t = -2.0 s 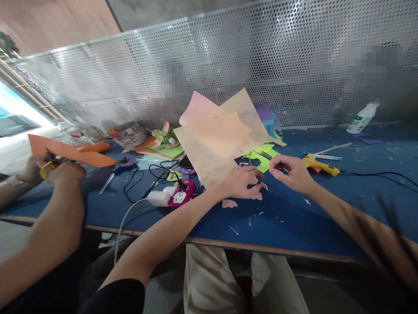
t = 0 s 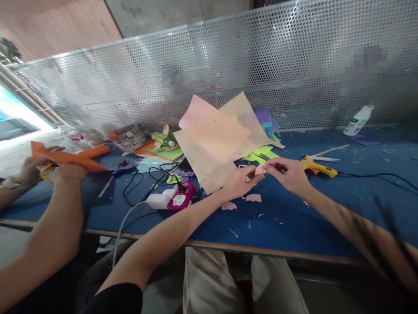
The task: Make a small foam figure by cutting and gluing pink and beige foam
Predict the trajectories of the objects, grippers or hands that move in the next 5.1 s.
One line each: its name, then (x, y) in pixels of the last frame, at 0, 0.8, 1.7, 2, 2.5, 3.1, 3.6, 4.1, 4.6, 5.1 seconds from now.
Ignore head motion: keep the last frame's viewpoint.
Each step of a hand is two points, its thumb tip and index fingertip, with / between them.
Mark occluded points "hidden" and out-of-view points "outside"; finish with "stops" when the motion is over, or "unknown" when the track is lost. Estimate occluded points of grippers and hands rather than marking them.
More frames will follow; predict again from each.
small pink foam piece: (260, 171) (260, 166) (258, 167) (258, 168) (257, 171) (258, 174) (259, 175) (260, 171) (260, 174) (273, 166)
left hand: (266, 176)/(260, 180) (261, 170)/(260, 169) (257, 166)/(258, 164) (257, 166)/(257, 163) (257, 166)/(258, 165) (257, 168)/(260, 167) (256, 168)/(258, 161) (266, 178)/(262, 172) (262, 178)/(262, 177) (258, 170)/(263, 175)
right hand: (266, 167)/(265, 169) (266, 167)/(262, 168) (262, 170)/(261, 175) (260, 172)/(261, 177) (263, 169)/(261, 168) (263, 170)/(262, 169) (263, 168)/(262, 169) (263, 169)/(264, 170) (268, 173)/(263, 174) (285, 164)/(277, 168)

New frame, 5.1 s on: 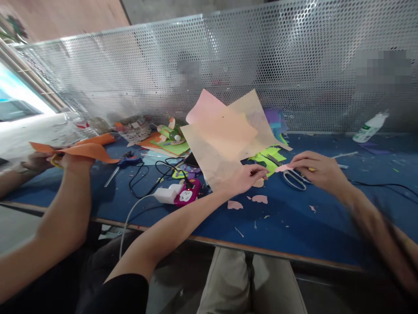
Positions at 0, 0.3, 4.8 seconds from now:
small pink foam piece: (282, 168) (282, 170) (263, 197)
left hand: (267, 171)/(272, 177) (271, 172)/(274, 181) (260, 202)/(254, 199)
right hand: (295, 168)/(286, 171) (295, 168)/(287, 170) (314, 156)/(326, 164)

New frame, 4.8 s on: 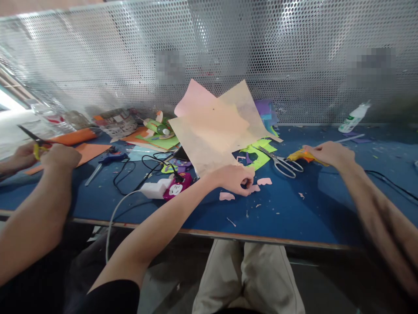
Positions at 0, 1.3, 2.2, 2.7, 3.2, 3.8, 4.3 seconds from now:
small pink foam piece: (254, 188) (264, 179) stops
left hand: (251, 193)/(246, 190) (261, 181)/(252, 186) (261, 175)/(257, 182) (260, 179)/(257, 183) (260, 179)/(257, 183) (266, 183)/(257, 181) (264, 184)/(256, 182)
right hand: (303, 146)/(314, 153) (271, 176)/(272, 179) (271, 174)/(274, 179) (270, 175)/(274, 180) (269, 176)/(275, 180) stops

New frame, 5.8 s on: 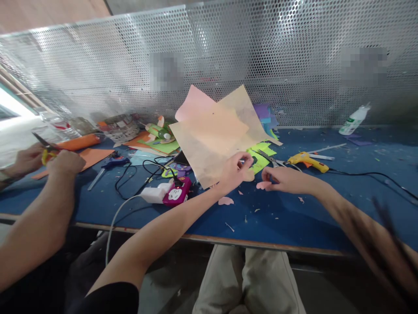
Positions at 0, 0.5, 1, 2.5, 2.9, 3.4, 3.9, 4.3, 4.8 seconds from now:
small pink foam piece: (263, 185) (262, 179) hidden (257, 164) (254, 163) stops
scalloped pink foam piece: (264, 186) (262, 180) hidden (257, 165) (254, 164) stops
left hand: (253, 159)/(253, 162) (242, 150)/(241, 153) (240, 151)/(239, 155) (253, 163)/(251, 170) (252, 163)/(252, 168) (254, 163)/(255, 165) unknown

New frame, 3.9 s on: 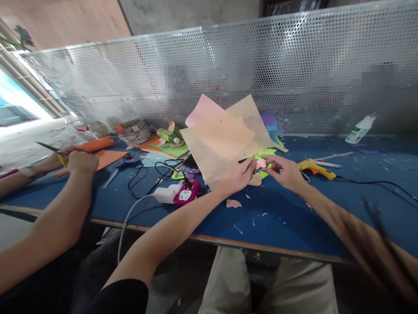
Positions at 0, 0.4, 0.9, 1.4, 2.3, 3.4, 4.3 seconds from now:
right hand: (265, 169)/(261, 157) (265, 170)/(261, 161) (265, 169)/(260, 164) (268, 166)/(261, 163) (267, 165)/(265, 167) stops

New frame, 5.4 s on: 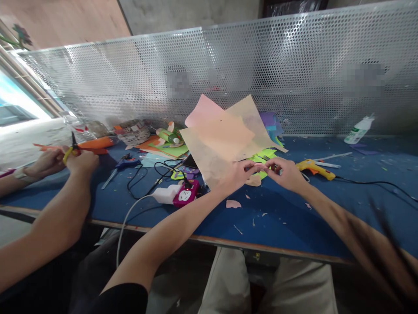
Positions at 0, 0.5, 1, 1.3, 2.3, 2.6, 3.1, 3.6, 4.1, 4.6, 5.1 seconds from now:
small pink foam piece: (262, 167) (262, 162) (263, 164) (262, 166) (262, 168) (263, 167) (263, 159) (255, 176) (255, 176) (255, 176) hidden
scalloped pink foam piece: (262, 167) (263, 164) (264, 166) (262, 167) (262, 169) (263, 168) (264, 160) (256, 176) (256, 176) (256, 176) hidden
left hand: (261, 166)/(260, 170) (259, 164)/(261, 163) (259, 165)/(261, 168) (260, 166)/(262, 166) (261, 171)/(261, 174) (258, 168)/(260, 167) (256, 162)/(257, 159) (234, 176)/(232, 177) (234, 172)/(235, 168) (239, 174)/(239, 169) (239, 174)/(237, 171)
right hand: (265, 170)/(266, 170) (264, 169)/(267, 171) (263, 172)/(265, 162) (267, 166)/(264, 166) (267, 168)/(265, 169) (266, 169)/(266, 170) (272, 164)/(271, 158) (278, 160)/(276, 160) (274, 163)/(273, 163) (265, 173)/(261, 173) (257, 186)/(249, 182)

